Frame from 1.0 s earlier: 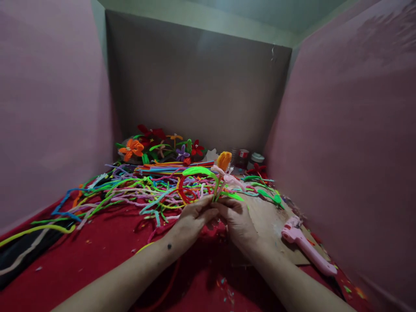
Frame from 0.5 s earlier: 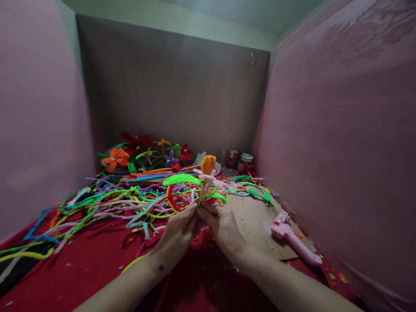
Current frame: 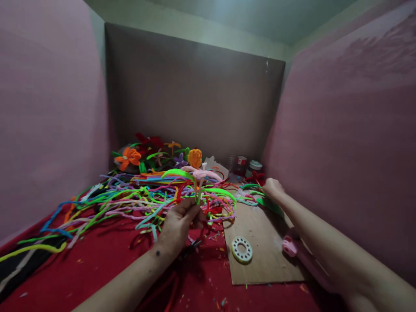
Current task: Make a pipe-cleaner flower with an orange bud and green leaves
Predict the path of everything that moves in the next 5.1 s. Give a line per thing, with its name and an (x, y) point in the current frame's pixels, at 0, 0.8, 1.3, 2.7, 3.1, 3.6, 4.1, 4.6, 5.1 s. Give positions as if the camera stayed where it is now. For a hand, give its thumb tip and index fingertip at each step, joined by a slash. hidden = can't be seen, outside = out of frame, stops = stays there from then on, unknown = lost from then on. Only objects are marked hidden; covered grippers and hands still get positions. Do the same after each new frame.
pipe-cleaner flower bunch with orange bud, pink petals and green leaves: (196, 178) (186, 175) (187, 178) (202, 185) (206, 185) (206, 185) (207, 186) (205, 186) (200, 185)
red pipe-cleaner flower with green leaf: (258, 178) (281, 142) (214, 189) (232, 193) (229, 191) (229, 194) (223, 188) (230, 191) (229, 195)
left hand: (203, 206)/(202, 215) (199, 202)/(198, 203) (197, 210)/(199, 212) (201, 218)/(206, 223) (206, 218)/(213, 219) (207, 218)/(212, 217) (206, 220)/(211, 215) (207, 219)/(209, 223) (207, 218)/(208, 223)
right hand: (260, 188)/(263, 187) (267, 161)/(264, 162) (209, 211)/(209, 208) (219, 210)/(215, 208) (215, 211)/(210, 212) (215, 212)/(213, 212) (212, 213)/(206, 210) (214, 217)/(207, 215) (213, 216)/(204, 221)

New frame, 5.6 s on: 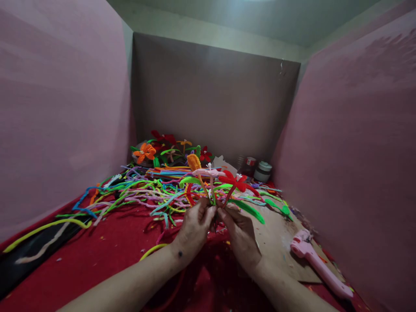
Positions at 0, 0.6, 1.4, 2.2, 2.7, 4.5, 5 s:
pipe-cleaner flower bunch with orange bud, pink petals and green leaves: (204, 179) (206, 179) (210, 179) (212, 179) (214, 179) (215, 177) (209, 177)
left hand: (216, 207)/(215, 213) (212, 210)/(213, 214) (214, 211)/(214, 215) (216, 214)/(219, 211) (221, 211)/(225, 215) (215, 202)/(211, 213) (213, 207)/(212, 217)

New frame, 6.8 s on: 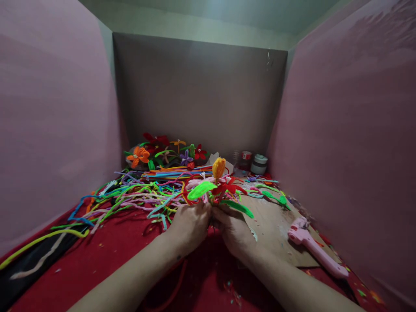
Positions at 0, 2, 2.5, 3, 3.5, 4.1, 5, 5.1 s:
pipe-cleaner flower bunch with orange bud, pink petals and green leaves: (211, 185) (208, 182) (216, 177) (211, 173) (212, 172) (210, 175) (203, 173) (203, 173)
red pipe-cleaner flower with green leaf: (227, 188) (224, 181) (225, 176) (225, 174) (223, 171) (220, 171) (214, 169) (214, 169)
white tape roll with holes: hidden hidden hidden hidden hidden hidden (251, 228) (244, 218)
right hand: (213, 208)/(208, 204) (214, 206)/(208, 211) (222, 206)/(217, 208) (219, 203)/(214, 206) (220, 202)/(215, 205) (220, 199)/(216, 204) (248, 234)/(239, 214) (246, 226)/(241, 200)

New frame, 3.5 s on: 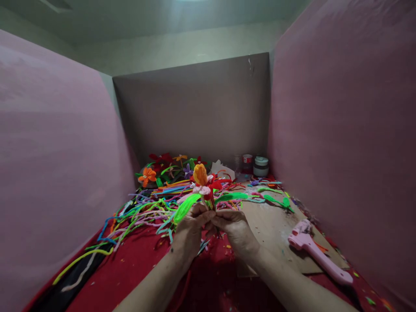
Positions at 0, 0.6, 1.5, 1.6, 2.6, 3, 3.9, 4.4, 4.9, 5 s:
pipe-cleaner flower bunch with orange bud, pink petals and green leaves: (202, 191) (201, 193) (197, 190) (198, 189) (196, 189) (198, 191) (218, 197) (222, 199) (222, 195) (221, 194)
red pipe-cleaner flower with green leaf: (212, 188) (210, 188) (207, 185) (207, 185) (204, 185) (206, 187) (220, 194) (229, 199) stops
white tape roll with holes: hidden hidden (248, 238) (239, 229) hidden hidden hidden hidden hidden hidden
left hand: (215, 212)/(208, 219) (219, 212)/(219, 216) (210, 208)/(211, 210) (210, 209)/(211, 210) (208, 209)/(209, 210) (208, 210)/(211, 213) (223, 222)/(225, 224) (219, 219)/(219, 229) stops
right hand: (210, 218)/(207, 221) (211, 215)/(209, 220) (244, 244)/(236, 224) (240, 237)/(235, 211) (224, 219)/(215, 218) (225, 212)/(224, 218) (218, 219)/(220, 224) (216, 217)/(219, 233) (217, 221)/(213, 225) (217, 220)/(213, 222)

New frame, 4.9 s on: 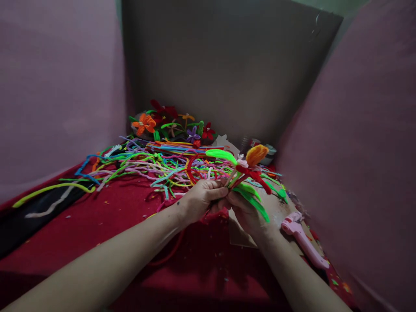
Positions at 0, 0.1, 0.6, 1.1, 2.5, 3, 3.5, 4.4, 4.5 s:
pipe-cleaner flower bunch with orange bud, pink petals and green leaves: (241, 166) (241, 164) (246, 165) (239, 163) (239, 156) (243, 161) (246, 168) (238, 160) (238, 159)
red pipe-cleaner flower with green leaf: (253, 176) (253, 174) (256, 175) (247, 172) (235, 154) (238, 153) (240, 157) (230, 150) (229, 149)
left hand: (231, 189)/(227, 199) (231, 189)/(227, 196) (232, 194)/(231, 196) (216, 193)/(220, 189) (219, 181)/(222, 186) (227, 183)/(223, 190) (223, 186)/(224, 189) (226, 183)/(219, 188) (227, 182)/(220, 186)
right hand: (227, 190)/(221, 193) (228, 189)/(222, 190) (231, 186)/(222, 186) (226, 183)/(219, 180) unknown

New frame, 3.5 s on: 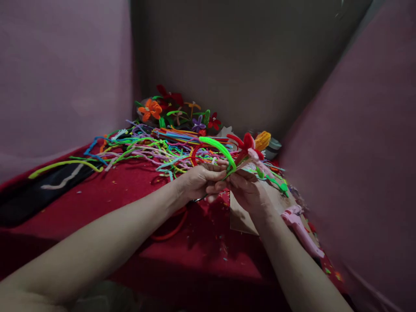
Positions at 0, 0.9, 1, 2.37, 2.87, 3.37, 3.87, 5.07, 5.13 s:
pipe-cleaner flower bunch with orange bud, pink petals and green leaves: (252, 155) (244, 148) (243, 147) (245, 147) (242, 151) (242, 149) (244, 151) (247, 145) (246, 146)
red pipe-cleaner flower with green leaf: (246, 145) (236, 137) (236, 137) (244, 141) (242, 147) (240, 140) (242, 143) (258, 153) (258, 154)
left hand: (228, 172)/(228, 175) (230, 170)/(222, 175) (232, 169)/(223, 173) (229, 168)/(226, 180) (227, 171)/(222, 181) (227, 170)/(223, 174) (225, 173)/(225, 178) (234, 175)/(231, 182) (234, 176)/(230, 184)

